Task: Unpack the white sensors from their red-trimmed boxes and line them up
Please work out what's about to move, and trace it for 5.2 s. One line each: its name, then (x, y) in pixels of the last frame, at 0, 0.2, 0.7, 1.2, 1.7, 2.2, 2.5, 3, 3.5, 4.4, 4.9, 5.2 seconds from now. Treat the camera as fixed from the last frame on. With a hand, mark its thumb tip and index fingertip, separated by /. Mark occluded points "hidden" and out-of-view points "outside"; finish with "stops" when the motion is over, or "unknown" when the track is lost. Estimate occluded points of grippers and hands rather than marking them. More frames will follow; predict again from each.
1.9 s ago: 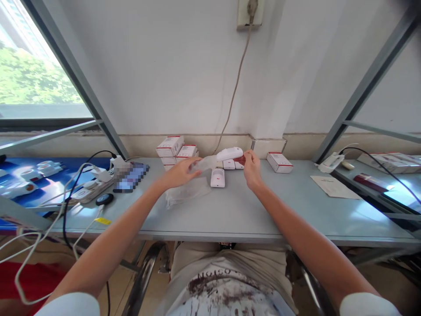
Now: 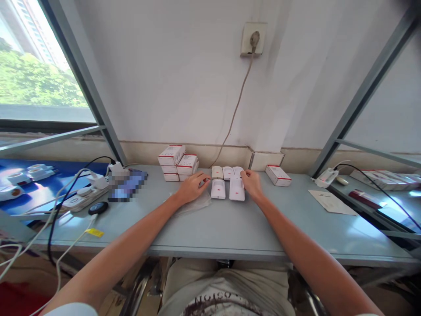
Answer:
red-trimmed white box: (278, 176) (278, 176) (278, 176) (277, 175) (276, 171) (212, 167) (214, 169) (215, 172) stops
left hand: (209, 180)/(210, 180) (210, 181)/(211, 182) (211, 181)/(211, 184) (208, 180)/(208, 183) (209, 179)/(208, 182) (210, 173)/(212, 176) (214, 175)/(207, 167) (215, 181)/(210, 165) (215, 182)/(210, 160) (211, 181)/(210, 162) (212, 182)/(214, 165) (209, 179)/(211, 162)
right hand: (242, 171)/(243, 178) (239, 175)/(241, 179) (237, 172)/(239, 178) (266, 174)/(276, 165) (263, 169)/(269, 165) (213, 185)/(209, 170) (224, 176)/(225, 159) (225, 172)/(226, 165) (224, 172)/(225, 168) (239, 162)/(232, 170) (231, 167)/(229, 168) (232, 171)/(230, 166)

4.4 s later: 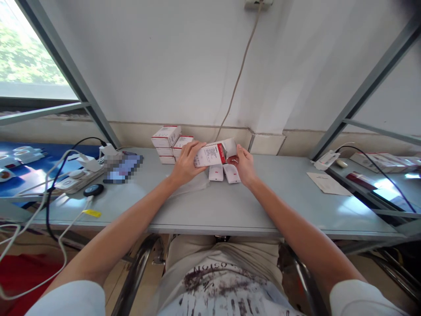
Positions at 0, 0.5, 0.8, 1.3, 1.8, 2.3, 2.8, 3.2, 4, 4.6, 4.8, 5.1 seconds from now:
red-trimmed white box: (210, 154) (211, 156) (210, 154) (208, 156) (209, 157) (208, 154) (209, 154) (212, 150) (202, 138) (181, 136) stops
white sensor: hidden hidden hidden hidden hidden (230, 150) (231, 150) (236, 149) stops
clear plastic bag: hidden hidden hidden hidden hidden (232, 148) (234, 148) (238, 148) stops
left hand: (208, 164)/(206, 144) (208, 164)/(210, 147) (206, 162)/(207, 143) (205, 162)/(206, 143) (207, 163)/(208, 144) (205, 163)/(206, 143) (208, 163)/(204, 141) (204, 161)/(203, 141) (198, 153)/(192, 140) (193, 148)/(177, 138) (187, 146)/(178, 137) (180, 150)/(178, 137)
right hand: (237, 143)/(230, 152) (228, 149)/(226, 150) (229, 153)/(227, 148) (224, 156)/(223, 155) (223, 156)/(222, 156) (241, 143)/(240, 150) (230, 146)/(233, 149) (239, 143)/(240, 148) (251, 143)/(252, 150) (247, 143)/(249, 150) stops

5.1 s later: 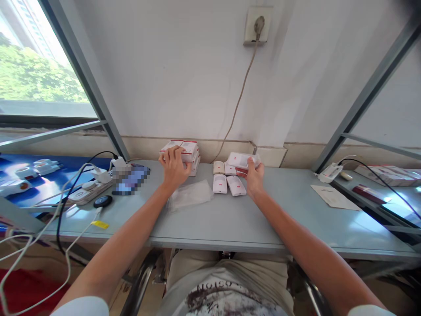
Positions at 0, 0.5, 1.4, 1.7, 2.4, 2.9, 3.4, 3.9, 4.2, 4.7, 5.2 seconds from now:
white sensor: (241, 161) (239, 162) (216, 172) (216, 170) (215, 169) (211, 171) (219, 170) (234, 162) (235, 162) (241, 159) (249, 169)
clear plastic bag: (243, 161) (241, 162) (218, 172) (218, 169) (217, 168) (213, 170) (216, 171) (198, 188) (199, 190) (194, 194) (195, 193)
left hand: (186, 162)/(185, 151) (193, 161)/(189, 150) (219, 184)/(217, 163) (215, 179)/(216, 164) (213, 177)/(214, 162) (214, 179)/(213, 160) (215, 177)/(215, 165) (195, 192)/(192, 178) (201, 189)/(203, 172) (209, 204)/(210, 189) (200, 204)/(198, 181)
right hand: (249, 156)/(252, 163) (247, 156)/(250, 162) (228, 166)/(231, 167) (226, 168)/(229, 171) (226, 166)/(224, 168) (221, 170)/(223, 175) (231, 162)/(233, 171) (246, 159)/(246, 166) (247, 160)/(247, 166) (255, 154)/(255, 161) (256, 161)/(257, 163)

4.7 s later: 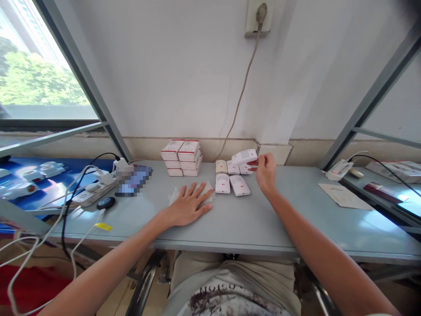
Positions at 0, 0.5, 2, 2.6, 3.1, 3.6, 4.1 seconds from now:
white sensor: (244, 157) (252, 168) (256, 186) stops
left hand: (211, 205)/(213, 189) (202, 204)/(200, 181) (210, 186)/(209, 177) (213, 181)/(206, 187) stops
right hand: (259, 152)/(259, 159) (260, 159)/(261, 162) (258, 170)/(258, 174) stops

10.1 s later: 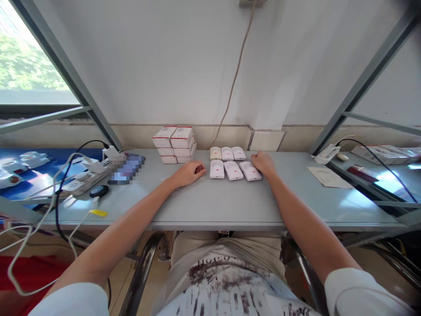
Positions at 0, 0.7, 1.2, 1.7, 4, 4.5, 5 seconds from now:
white sensor: (250, 171) (250, 171) (250, 171) (250, 171) (250, 173) (248, 160) (230, 156)
clear plastic bag: (187, 182) (187, 182) (187, 182) (187, 182) (195, 169) (196, 169) (196, 172)
left hand: (207, 171)/(202, 173) (206, 171)/(202, 173) (202, 169)/(197, 172) (200, 171)/(196, 174) (201, 159)/(201, 161) (202, 160)/(202, 161) (206, 164)/(206, 165)
right hand: (254, 156)/(254, 159) (254, 156)/(254, 159) (252, 153)/(253, 155) (244, 158)/(251, 160) (239, 161)/(247, 164) (242, 147)/(252, 148) (235, 140)/(241, 148)

